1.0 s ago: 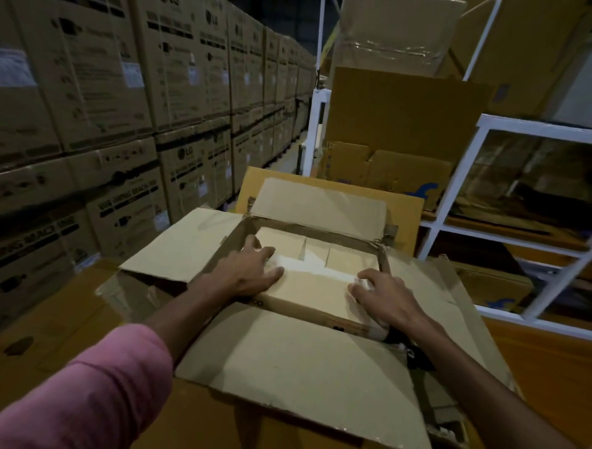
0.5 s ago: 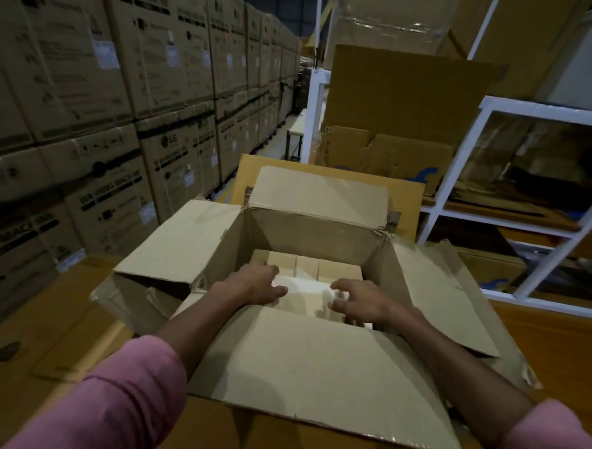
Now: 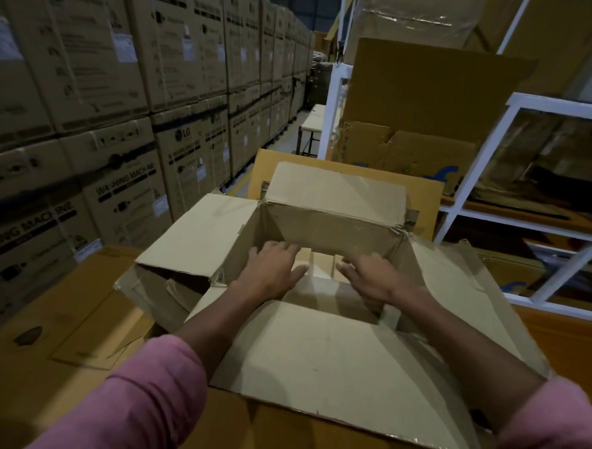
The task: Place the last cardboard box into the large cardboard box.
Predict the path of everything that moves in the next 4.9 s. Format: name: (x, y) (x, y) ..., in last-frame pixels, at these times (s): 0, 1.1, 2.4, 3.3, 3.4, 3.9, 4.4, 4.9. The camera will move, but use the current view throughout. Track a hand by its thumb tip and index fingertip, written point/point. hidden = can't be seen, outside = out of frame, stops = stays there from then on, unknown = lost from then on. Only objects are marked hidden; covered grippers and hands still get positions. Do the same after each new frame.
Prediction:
small brown cardboard box: (322, 282) (330, 285) (323, 274) (336, 275) (334, 275) (326, 273) (325, 273) (322, 270)
left hand: (305, 264)/(296, 250) (310, 280)/(299, 280) (298, 287)/(286, 275) (314, 275)/(303, 270) (314, 273)/(302, 268) (304, 271)/(293, 267) (300, 272)/(289, 270) (301, 273)/(289, 272)
right hand: (340, 263)/(343, 270) (373, 299)/(378, 287) (349, 283)/(347, 254) (353, 262)/(356, 246) (356, 259)/(360, 245) (364, 249)/(369, 232) (335, 266)/(333, 263) (358, 261)/(356, 244)

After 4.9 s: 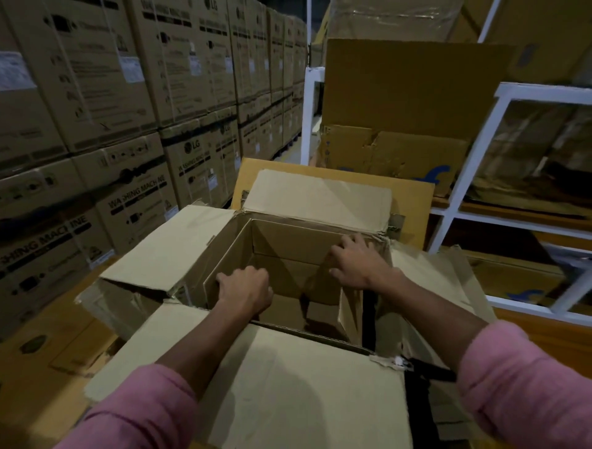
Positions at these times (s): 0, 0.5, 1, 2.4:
left hand: (270, 285)/(259, 283) (271, 285)/(260, 282) (293, 285)/(268, 280) (293, 269)/(275, 280)
right hand: (332, 271)/(333, 253) (354, 265)/(348, 232) (361, 264)/(352, 233) (350, 254)/(353, 232)

